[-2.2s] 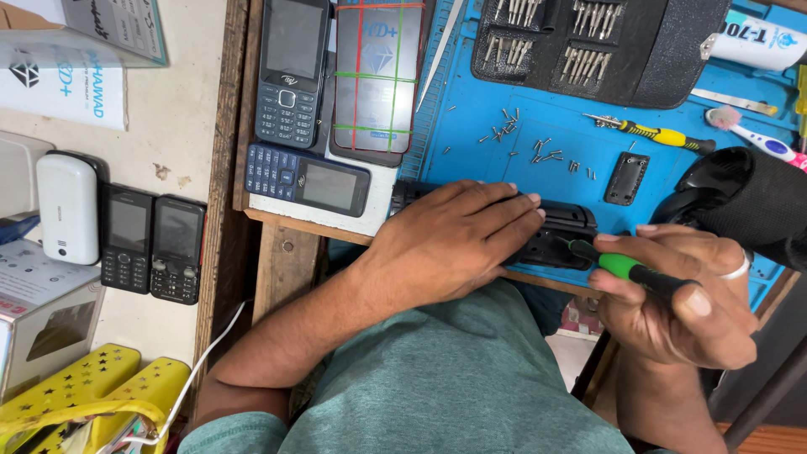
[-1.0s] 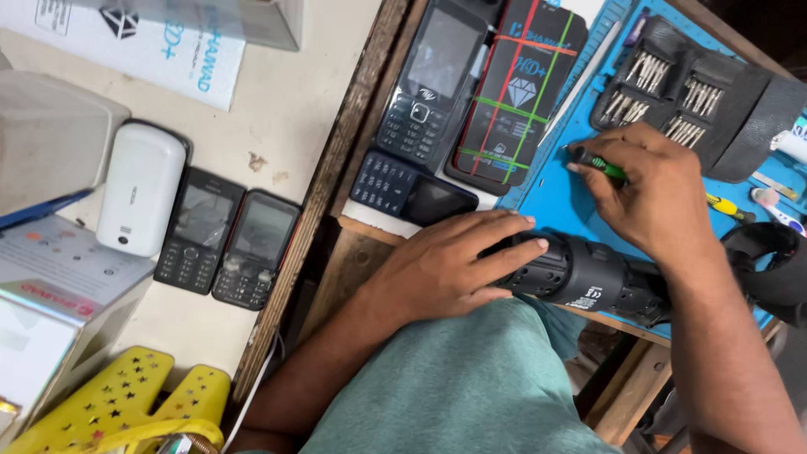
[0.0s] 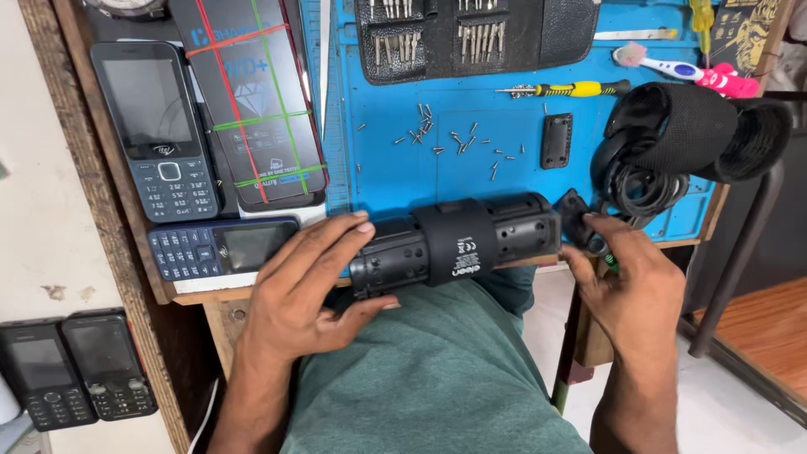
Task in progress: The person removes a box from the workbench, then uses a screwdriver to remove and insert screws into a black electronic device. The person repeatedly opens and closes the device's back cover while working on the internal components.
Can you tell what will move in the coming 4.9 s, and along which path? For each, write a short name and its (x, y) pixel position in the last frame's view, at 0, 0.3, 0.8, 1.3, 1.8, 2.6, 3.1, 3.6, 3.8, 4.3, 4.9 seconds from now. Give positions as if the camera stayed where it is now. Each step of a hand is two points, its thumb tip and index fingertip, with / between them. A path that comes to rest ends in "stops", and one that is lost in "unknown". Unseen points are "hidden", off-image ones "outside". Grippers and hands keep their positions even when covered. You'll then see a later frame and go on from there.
black cylindrical speaker body: (454, 242) (454, 246) (445, 259) (381, 290) (406, 283) (421, 281) (414, 285) (402, 285) (422, 280) (444, 270) (459, 253)
green and black screwdriver: (609, 260) (660, 261) (597, 269) (457, 277) (457, 291) (494, 241) (465, 257) (454, 277) (438, 297) hidden hidden
black rectangular cover plate: (576, 218) (616, 220) (519, 269) (378, 272) (377, 279) (414, 256) (382, 275) (386, 266) (399, 273) (396, 281) (409, 268)
left hand: (398, 301)/(365, 227) (398, 296)/(371, 223) (389, 307)/(367, 240) (379, 318)/(342, 241) (380, 306)/(360, 245) (394, 301)/(350, 238) (394, 298)/(360, 239) (395, 301)/(353, 234) (396, 311)/(361, 241) (396, 312)/(372, 255) (403, 303)/(381, 242)
right hand: (560, 248)/(593, 220) (626, 237)/(641, 233) (527, 255)/(583, 208) (407, 251)/(407, 223) (399, 299)/(417, 239) (448, 241)/(445, 218) (409, 253)/(407, 224) (421, 263)/(414, 241) (414, 297)/(415, 267) (428, 301)/(456, 238) (445, 289)/(469, 217)

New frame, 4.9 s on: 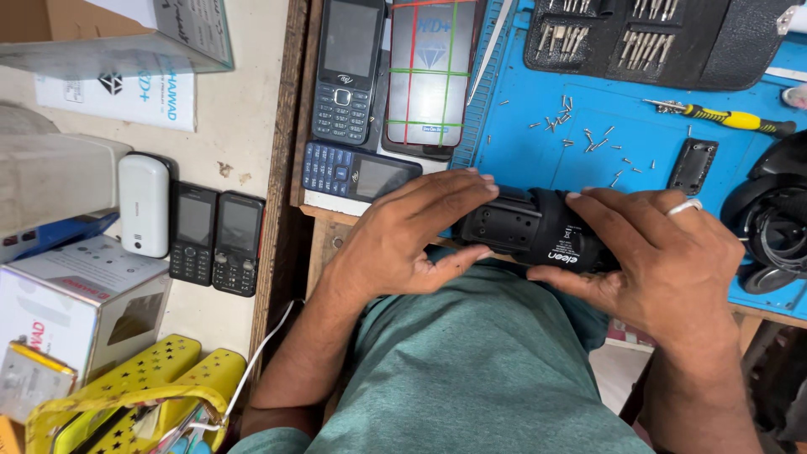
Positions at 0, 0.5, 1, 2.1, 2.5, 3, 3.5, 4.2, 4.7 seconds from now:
black cylindrical speaker body: (561, 231) (563, 229) (560, 230) (552, 239) (544, 250) (546, 244) (549, 247) (531, 247) (532, 241)
green and black screwdriver: hidden hidden hidden hidden (643, 289) (696, 284) (688, 278) (677, 257) (677, 255)
black rectangular cover plate: (507, 227) (502, 222) (443, 187) (414, 190) (454, 227) (444, 225) (442, 216) (445, 259) (449, 254)
left hand: (488, 261)/(491, 192) (492, 255)/(495, 193) (443, 221)/(430, 158) (420, 220)/(405, 158) (453, 258)/(440, 195) (444, 255)/(435, 200) (446, 246)/(433, 190) (446, 283)/(432, 231) (447, 279)/(450, 234)
right hand: (533, 265)/(584, 201) (556, 276)/(597, 194) (568, 280)/(601, 196) (568, 271)/(599, 216) (589, 289)/(611, 223) (612, 316)/(648, 219) (609, 300)/(636, 213) (601, 288)/(623, 204) (605, 288)/(625, 201)

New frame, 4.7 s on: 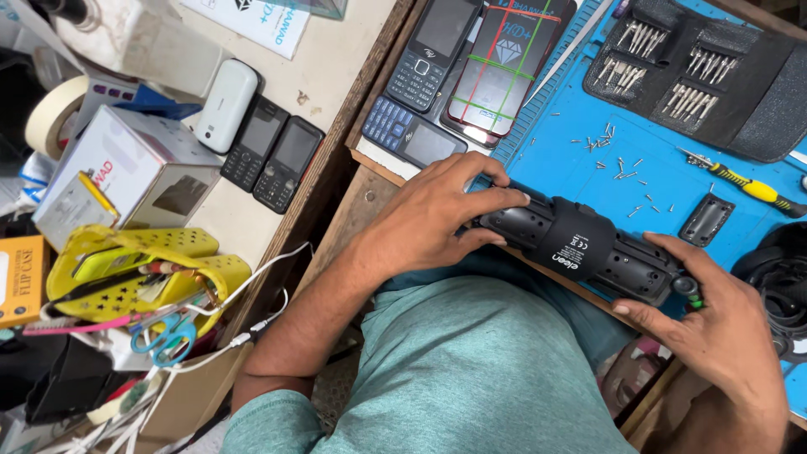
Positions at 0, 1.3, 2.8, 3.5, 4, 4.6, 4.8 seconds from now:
black cylindrical speaker body: (575, 242) (564, 230) (540, 230) (534, 230) (536, 231) (545, 226) (540, 241)
green and black screwdriver: (691, 295) hidden (644, 153) (544, 120) (552, 154) (580, 104) (562, 178)
black rectangular cover plate: (511, 221) (526, 211) (506, 209) (503, 209) (511, 211) (504, 212) (502, 213)
left hand: (497, 246)/(522, 199) (516, 239)/(544, 185) (503, 228)/(515, 180) (502, 231)/(514, 184) (506, 230)/(522, 191) (491, 222)/(516, 183) (493, 233)/(525, 188)
right hand: (618, 311)/(654, 241) (540, 255)/(566, 208) (690, 116)/(646, 148) (520, 98)/(542, 136) (537, 93)/(543, 142) (552, 107)/(550, 149) (524, 173)/(535, 175)

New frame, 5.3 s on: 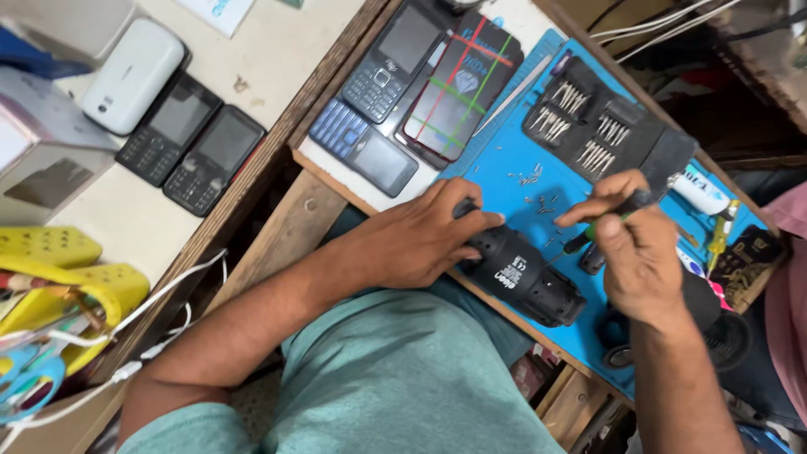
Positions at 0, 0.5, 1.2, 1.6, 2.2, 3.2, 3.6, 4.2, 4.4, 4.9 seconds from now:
black cylindrical speaker body: (514, 270) (512, 268) (516, 273) (513, 287) (500, 275) (495, 288) (497, 290) (504, 289) (508, 289) (512, 286)
green and black screwdriver: (600, 227) (551, 188) (516, 181) (521, 218) (541, 196) (517, 227) (523, 231) (522, 226) (524, 227) (519, 222)
black rectangular cover plate: (484, 245) (481, 242) (484, 247) (478, 248) (471, 250) (470, 266) (473, 271) (471, 272) (476, 271) (478, 259)
left hand: (473, 263)/(499, 221) (467, 261)/(494, 219) (466, 264)/(498, 233) (468, 273)/(499, 236) (464, 270)/(492, 229) (461, 283)/(494, 255) (459, 291)/(495, 258) (453, 291)/(497, 270) (463, 307)/(496, 261) (467, 283)/(497, 250)
right hand: (602, 222)/(576, 212) (570, 160)/(547, 177) (517, 155)/(509, 197) (529, 170)/(513, 208) (551, 167)/(535, 191) (523, 195)/(506, 230) (532, 198)/(512, 231) (531, 192)/(513, 226) (532, 192)/(514, 227) (526, 184)/(510, 220)

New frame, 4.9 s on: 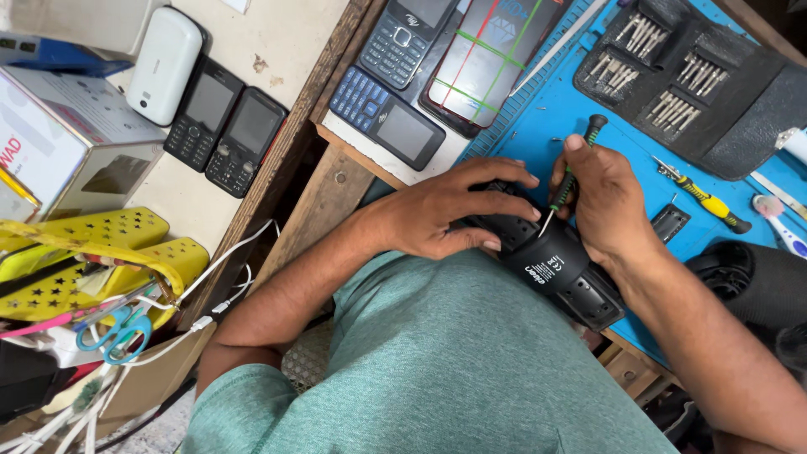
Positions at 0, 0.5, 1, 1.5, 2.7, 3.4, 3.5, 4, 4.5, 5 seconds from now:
black cylindrical speaker body: (549, 259) (552, 259) (549, 261) (535, 261) (526, 262) (535, 246) (543, 243) (553, 246) (570, 255) (585, 254)
green and black screwdriver: (566, 183) (563, 181) (573, 186) (561, 191) (555, 267) (609, 270) (616, 279) (608, 313) (684, 290) (764, 265)
black rectangular cover plate: (511, 228) (517, 233) (517, 236) (502, 231) (502, 226) (539, 214) (545, 220) (560, 246) (543, 227) (548, 223)
left hand: (499, 254)/(532, 219) (501, 258)/(534, 229) (498, 256)/(535, 226) (495, 253)/(528, 222) (495, 266)/(541, 184) (541, 261)/(537, 145) (560, 267)/(541, 158) (567, 272)/(570, 201) (531, 254)/(561, 215) (523, 241)/(552, 205)
right hand: (576, 139)/(556, 181) (571, 138)/(553, 180) (585, 147)/(559, 189) (562, 156)/(552, 194) (499, 284)/(548, 228) (537, 289)/(586, 222) (540, 292)/(595, 227) (531, 299)/(597, 259) (533, 277)/(574, 228) (698, 251)/(717, 236)

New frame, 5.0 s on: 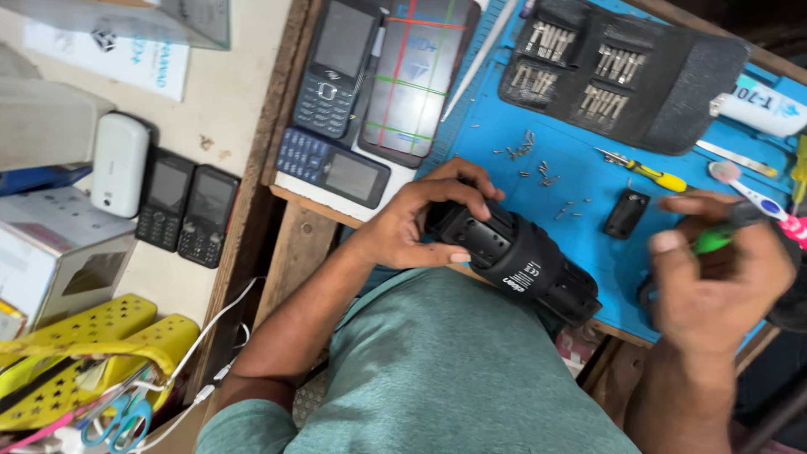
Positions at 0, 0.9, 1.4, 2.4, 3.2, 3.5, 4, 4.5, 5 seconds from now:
black cylindrical speaker body: (525, 262) (521, 259) (518, 265) (521, 267) (525, 255) (524, 260) (519, 265) (508, 269) (517, 266)
green and black screwdriver: (715, 238) (607, 213) (606, 216) (672, 215) (631, 194) (638, 196) (620, 203) (516, 137) (497, 135)
right hand: (647, 234)/(665, 215) (597, 212)/(594, 196) (605, 217)/(597, 203) (627, 203)/(626, 199) (608, 183)/(615, 183) (621, 188)/(630, 187) (594, 199)/(609, 190) (496, 148)/(495, 128) (498, 139)/(493, 126)

